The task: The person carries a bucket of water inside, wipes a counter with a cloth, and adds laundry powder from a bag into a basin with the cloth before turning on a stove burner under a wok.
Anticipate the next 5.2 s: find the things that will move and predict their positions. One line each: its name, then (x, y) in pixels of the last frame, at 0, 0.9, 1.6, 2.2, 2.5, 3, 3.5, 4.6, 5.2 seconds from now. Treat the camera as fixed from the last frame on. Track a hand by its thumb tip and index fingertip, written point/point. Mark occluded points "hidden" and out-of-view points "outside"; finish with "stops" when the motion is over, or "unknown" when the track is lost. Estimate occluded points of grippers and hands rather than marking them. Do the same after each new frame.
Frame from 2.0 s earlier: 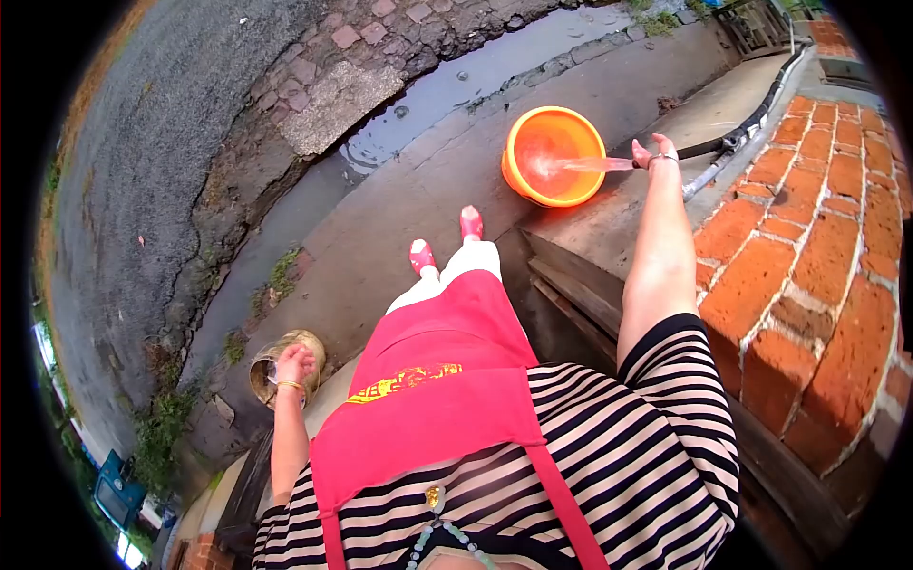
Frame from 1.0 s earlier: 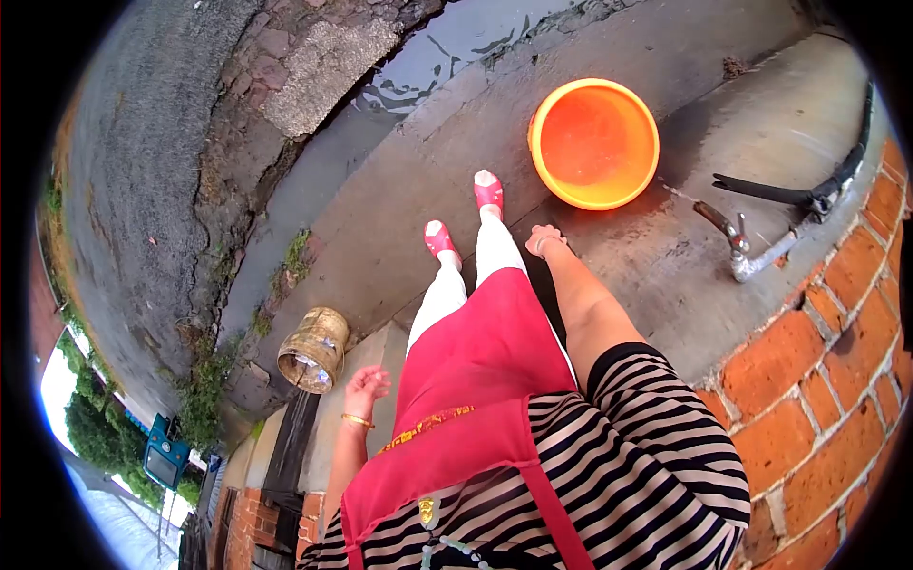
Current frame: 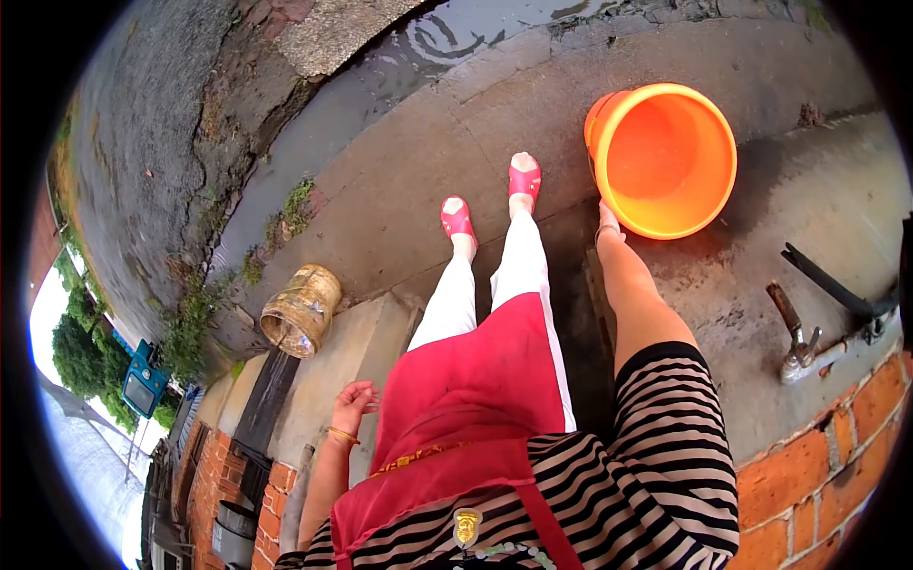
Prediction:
orange plastic bucket: (662, 161) (664, 173) (662, 181) (664, 165) (678, 170) (667, 168) (580, 169) (381, 351) (411, 450)
left hand: (369, 390)/(371, 384) (368, 393)/(370, 387) (337, 389)/(339, 382) (324, 393)/(326, 386) (338, 407)/(340, 396) (324, 429)/(324, 422) (392, 455)/(392, 452) (533, 460)/(534, 458) (560, 467)/(562, 465)
right hand: (625, 232)/(616, 215) (634, 237)/(634, 211) (665, 238)/(674, 220) (700, 182)/(700, 181) (698, 172)/(692, 195) (686, 180)/(682, 194) (601, 185)/(610, 207) (367, 385)/(370, 379) (409, 476)/(411, 464)

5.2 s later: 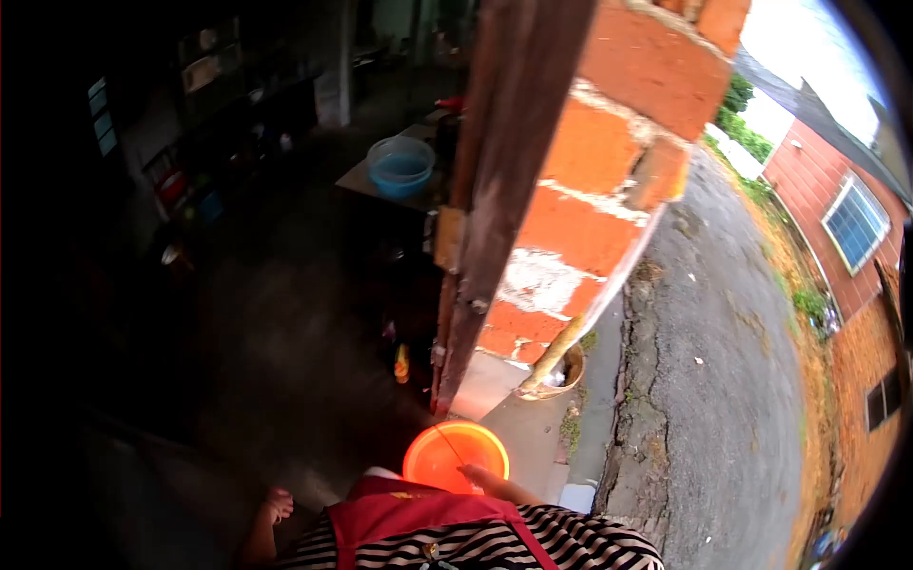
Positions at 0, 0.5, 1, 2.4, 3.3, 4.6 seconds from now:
orange plastic bucket: (455, 460) (411, 445) (345, 399) (309, 296) (299, 234) (363, 157)
left hand: (290, 495)/(289, 496) (249, 472)/(249, 475) (223, 470)/(224, 471) (132, 321)/(133, 324) (167, 206)/(166, 208) (297, 107)/(296, 109)
right hand: (460, 469)/(458, 468) (403, 441)/(405, 446) (342, 390)/(346, 393) (308, 270)/(307, 274) (304, 211)/(298, 214) (363, 140)/(359, 142)

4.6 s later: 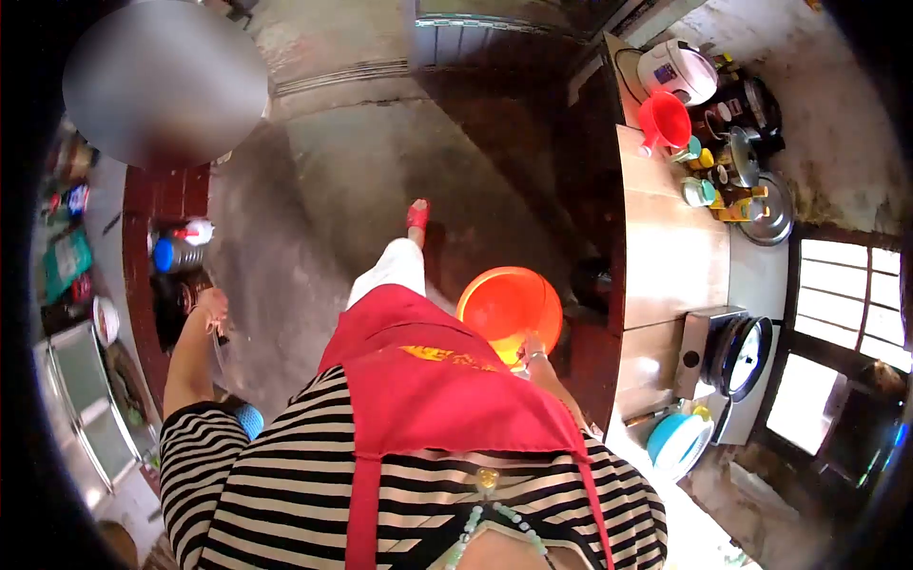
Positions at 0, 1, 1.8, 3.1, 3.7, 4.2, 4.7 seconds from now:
orange plastic bucket: (509, 313) (491, 124) (505, 111) stops
red plastic water ladle: (663, 123) (663, 123) (663, 123) (663, 123) (656, 123) (558, 100) (532, 123)
left hand: (224, 297)/(227, 304) (264, 291)/(273, 293) (285, 169)/(289, 173) (456, 44)/(456, 47) (449, 71)/(447, 74) (468, 66)/(464, 68) (412, 70)/(408, 71)
right hand: (528, 325)/(523, 336) (500, 103)/(505, 110) (523, 78)/(525, 85) (594, 190)/(587, 195) (653, 134)/(644, 141) (603, 115)/(601, 129) (573, 108)/(570, 121)

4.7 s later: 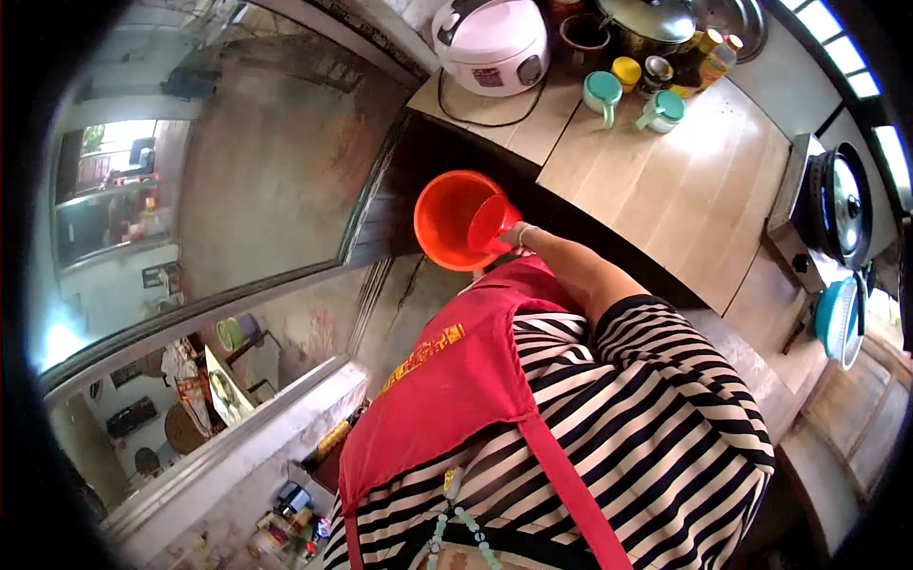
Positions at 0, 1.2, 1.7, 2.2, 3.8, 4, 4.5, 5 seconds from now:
red plastic water ladle: (492, 225) (456, 225) (456, 225) hidden hidden hidden hidden hidden
white plastic colander: (850, 321) (850, 321) (850, 321) (850, 321) (858, 338) (844, 387) (739, 493) (679, 547)
left hand: (402, 377)/(400, 371) (242, 560)/(194, 554) unknown
right hand: (495, 238)/(508, 248) (603, 394)/(600, 400) unknown

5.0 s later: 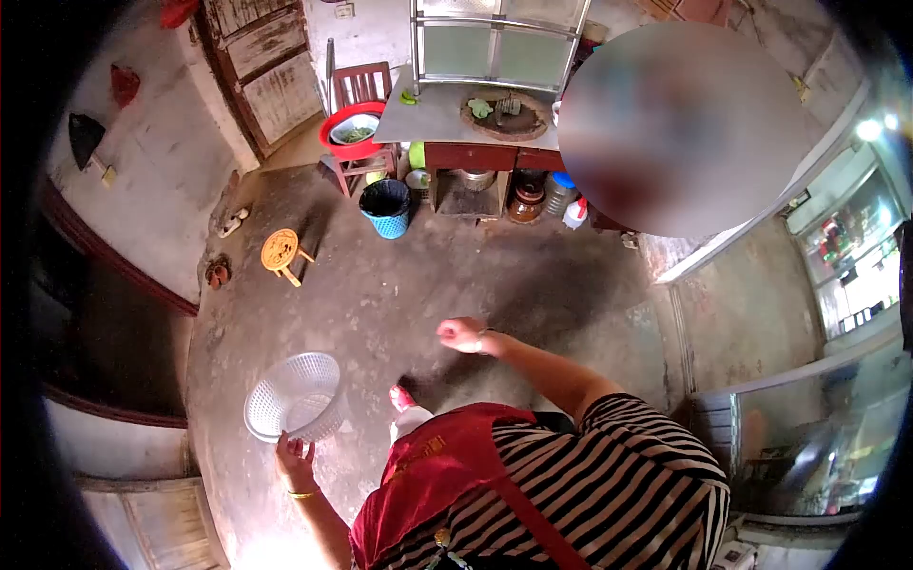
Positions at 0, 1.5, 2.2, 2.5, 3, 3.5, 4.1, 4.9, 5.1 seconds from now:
white plastic colander: (295, 398) outside outside outside outside outside outside stops
green cloth: (479, 107) (479, 107) (479, 107) (479, 107) (479, 107) (479, 107) (479, 107) (493, 107) (544, 135)
left hand: (280, 433)/(284, 435) (306, 159)/(308, 159) (283, 136)/(285, 135) (285, 134)/(287, 134) (293, 135)/(297, 137) (313, 136)/(315, 137) (399, 112)/(402, 116) (525, 85)/(526, 88) (550, 95)/(549, 97)
right hand: (441, 341)/(440, 333) (389, 5)/(392, 8) outside outside outside (396, 32)/(396, 35) (487, 139)/(486, 144) (494, 109)/(496, 104) (542, 129)/(547, 131)

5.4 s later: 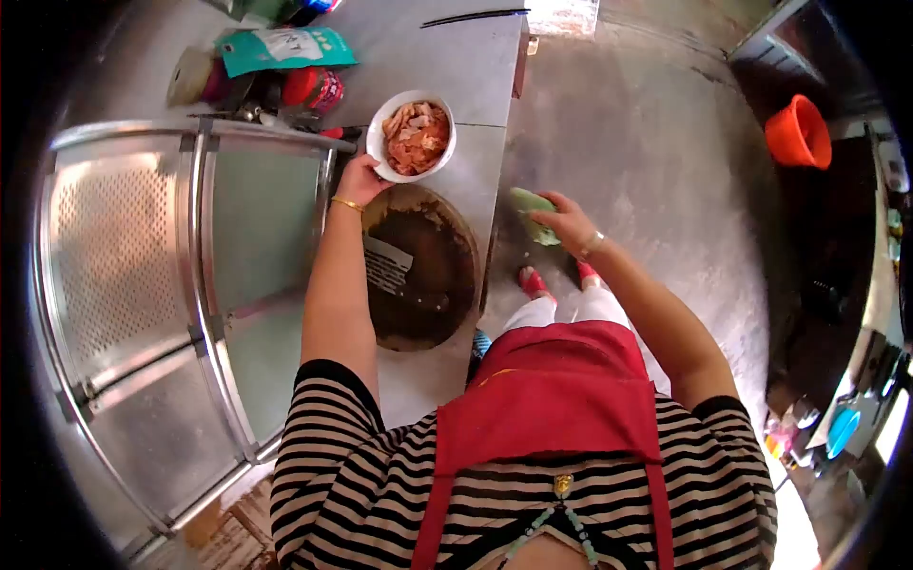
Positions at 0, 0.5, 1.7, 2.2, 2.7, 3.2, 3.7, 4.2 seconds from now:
green cloth: (534, 215) (464, 154) (549, 143) (584, 144) (595, 159) (535, 143) (527, 226) (495, 194)
white bowl of sliced meat: (412, 137) (409, 140) (457, 185) (466, 191) (475, 189) (486, 218) (438, 226) (419, 226)
left hand: (377, 160)/(390, 149) (388, 165)/(394, 147) (440, 212)/(447, 180) (458, 231)/(465, 195) (463, 237)/(475, 204) (473, 250)/(479, 225) (427, 260)/(436, 230) (406, 274)/(416, 237)
right hand: (530, 214)/(527, 199) (458, 131)/(453, 141) (554, 156)/(552, 123) (601, 192)/(592, 160) (599, 195)/(599, 152) (538, 136)/(520, 121) (546, 256)/(532, 240) (518, 217)/(491, 187)

